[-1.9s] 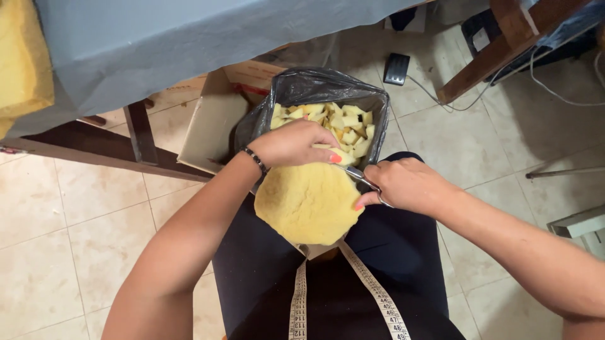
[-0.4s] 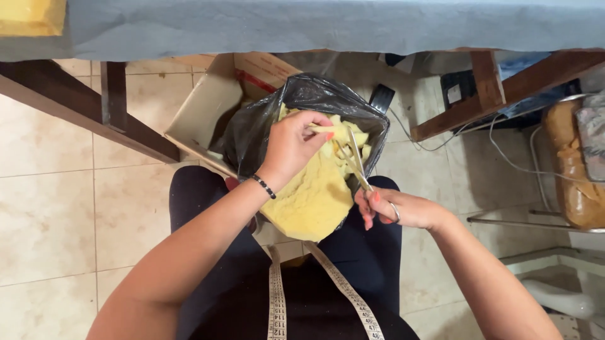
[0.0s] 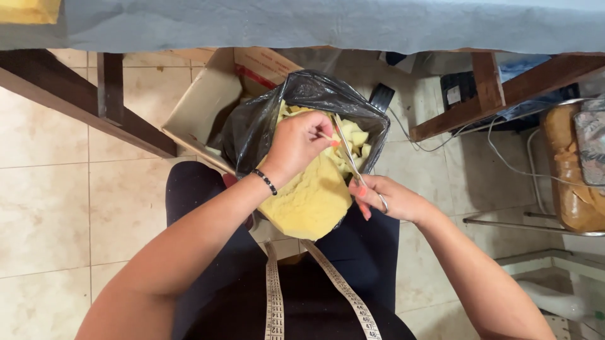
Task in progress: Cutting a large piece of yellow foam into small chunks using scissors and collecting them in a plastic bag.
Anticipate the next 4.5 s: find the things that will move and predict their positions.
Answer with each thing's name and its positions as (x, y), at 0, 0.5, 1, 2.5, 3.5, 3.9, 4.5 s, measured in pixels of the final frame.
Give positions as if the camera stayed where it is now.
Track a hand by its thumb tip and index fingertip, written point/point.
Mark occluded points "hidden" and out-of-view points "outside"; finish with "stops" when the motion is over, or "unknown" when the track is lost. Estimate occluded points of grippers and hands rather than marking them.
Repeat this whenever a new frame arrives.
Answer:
round yellow foam piece: (307, 199) (307, 199) (307, 199) (272, 210) (272, 214) (274, 213) (267, 208)
metal scissors: (355, 170) (366, 167) (386, 197) (335, 217) (334, 226) (330, 219) (334, 227)
small yellow foam strip: (329, 138) (327, 124) hidden hidden hidden hidden hidden
left hand: (332, 141)/(333, 134) (317, 129)/(328, 122) (298, 127)/(288, 135) (264, 199)/(253, 179) (265, 198)/(255, 182) (268, 196)/(257, 187) (260, 187)/(250, 181)
right hand: (351, 189)/(360, 205) (370, 180)/(378, 207) (373, 227)/(366, 224) (319, 259)/(340, 246) (322, 274)/(338, 247) (318, 255)/(338, 252) (338, 278)/(337, 258)

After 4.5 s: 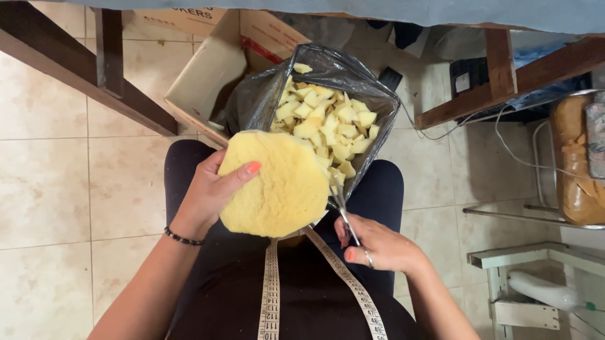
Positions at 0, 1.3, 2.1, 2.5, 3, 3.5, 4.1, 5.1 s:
round yellow foam piece: (274, 184) (280, 181) (280, 180) (281, 175) (275, 179) (287, 187) (295, 167) (287, 171)
metal scissors: (340, 207) (334, 192) (331, 196) (329, 199) (336, 201) (335, 197) (370, 179) (384, 183)
left hand: (268, 162)/(256, 157) (268, 161)/(254, 160) (270, 160)/(259, 160) (268, 148)/(257, 156) (261, 156)/(248, 157) (275, 164)/(263, 164) (268, 193)/(266, 152) (266, 187)/(261, 156)
right hand: (344, 257)/(342, 238) (316, 227)/(339, 222) (320, 238)/(334, 228) (316, 227)/(328, 234) (330, 248)/(343, 232) (322, 228)/(342, 231) (381, 214)/(352, 219) (367, 221)/(359, 207)

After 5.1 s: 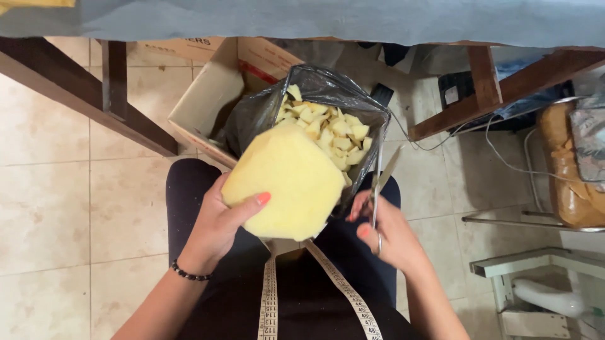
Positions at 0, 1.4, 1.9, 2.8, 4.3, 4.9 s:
round yellow foam piece: (284, 183) (284, 198) (279, 191) (276, 186) (288, 206) (282, 189)
metal scissors: (376, 191) (345, 211) (342, 205) (342, 199) (338, 202) (346, 202)
left hand: (264, 198)/(258, 170) (268, 209)/(263, 181) (269, 198)/(257, 175) (264, 193)/(254, 171) (277, 190)/(279, 157) (281, 156)/(277, 140)
right hand: (362, 228)/(354, 216) (332, 250)/(348, 231) (332, 232)/(344, 238) (335, 240)/(345, 233) (328, 242)/(341, 231) (336, 240)/(350, 232)

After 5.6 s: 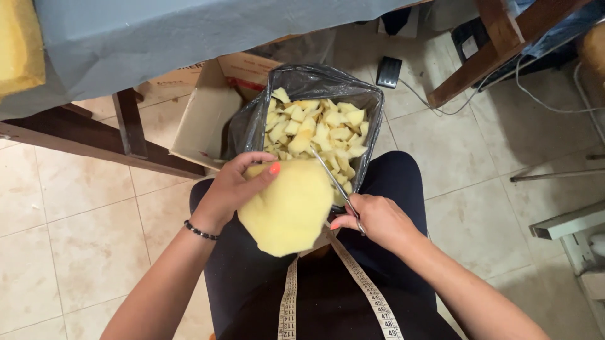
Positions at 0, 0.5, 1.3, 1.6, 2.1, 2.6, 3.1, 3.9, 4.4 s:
round yellow foam piece: (286, 206) (285, 196) (277, 198) (284, 201) (276, 199) (286, 207) (285, 207) (325, 178) (312, 199)
metal scissors: (341, 191) (343, 198) (345, 201) (338, 198) (342, 198) (342, 194) (339, 198) (390, 164) (379, 184)
left hand: (277, 168)/(271, 156) (288, 163)/(289, 151) (290, 181)/(287, 158) (299, 186)/(298, 164) (293, 181)/(291, 159) (304, 182)/(302, 165) (299, 174)/(291, 166) (327, 235)/(328, 239) (300, 232)/(266, 183)
right hand: (333, 225)/(356, 219) (337, 248)/(357, 214) (347, 245)/(356, 228) (333, 237)/(354, 228) (338, 233)/(359, 232) (336, 242)/(367, 208) (333, 232)/(359, 223) (366, 195)/(348, 173) (344, 223)/(340, 196)

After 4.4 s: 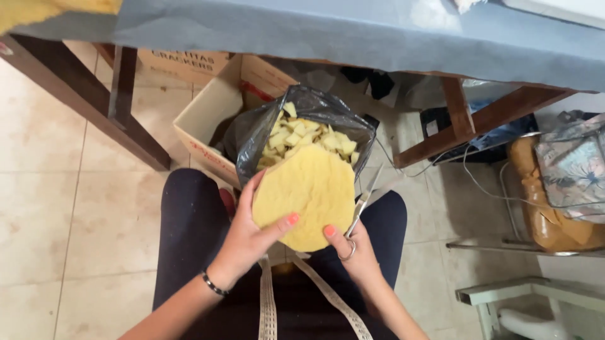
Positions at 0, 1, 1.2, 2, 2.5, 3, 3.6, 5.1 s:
round yellow foam piece: (304, 197) (267, 209) (261, 210) (271, 218) (267, 218) (275, 216) (266, 208) (278, 209)
metal scissors: (363, 199) (326, 211) (335, 208) (330, 215) (337, 211) (332, 203) (343, 212) (333, 203)
left hand: (294, 219)/(268, 172) (254, 213)/(239, 179) (250, 212)/(239, 177) (260, 217)/(249, 181) (254, 209)/(247, 181) (263, 200)/(261, 174) (248, 193)/(241, 171) (269, 191)/(263, 168)
right hand: (327, 226)/(324, 204) (315, 244)/(335, 249) (328, 252)/(348, 248) (322, 250)/(342, 243) (333, 249)/(342, 243) (325, 243)/(351, 230) (341, 249)/(351, 237) (326, 243)/(353, 226)

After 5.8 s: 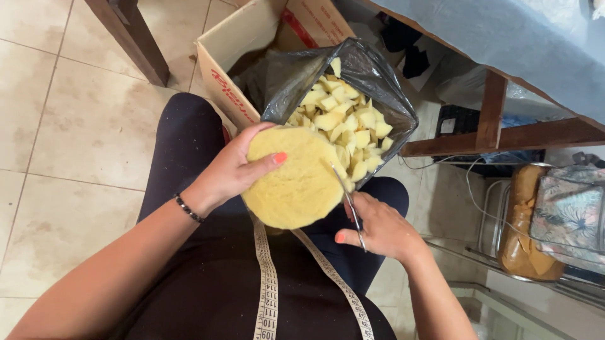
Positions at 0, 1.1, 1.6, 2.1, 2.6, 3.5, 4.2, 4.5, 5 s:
round yellow foam piece: (292, 178) (290, 155) (255, 131) (301, 158) (304, 162) (303, 164) (289, 150) (299, 159) (294, 153)
metal scissors: (349, 197) (379, 174) (371, 158) (346, 184) (338, 189) (334, 180) (343, 185) (338, 176) (343, 183)
left hand: (283, 154)/(278, 125) (279, 132)/(258, 108) (236, 108)/(224, 92) (289, 150)/(273, 118) (305, 147)/(284, 131) (302, 157)/(273, 127) (286, 133)/(263, 121) (299, 148)/(276, 125) (294, 135)/(272, 124)
right hand: (331, 240)/(350, 219) (448, 193)/(373, 219) (374, 172)/(348, 192) (319, 230)/(349, 208) (319, 217)/(334, 226) (314, 215)/(339, 212) (332, 217)/(340, 215) (321, 211)/(340, 209) (336, 210)/(345, 221)

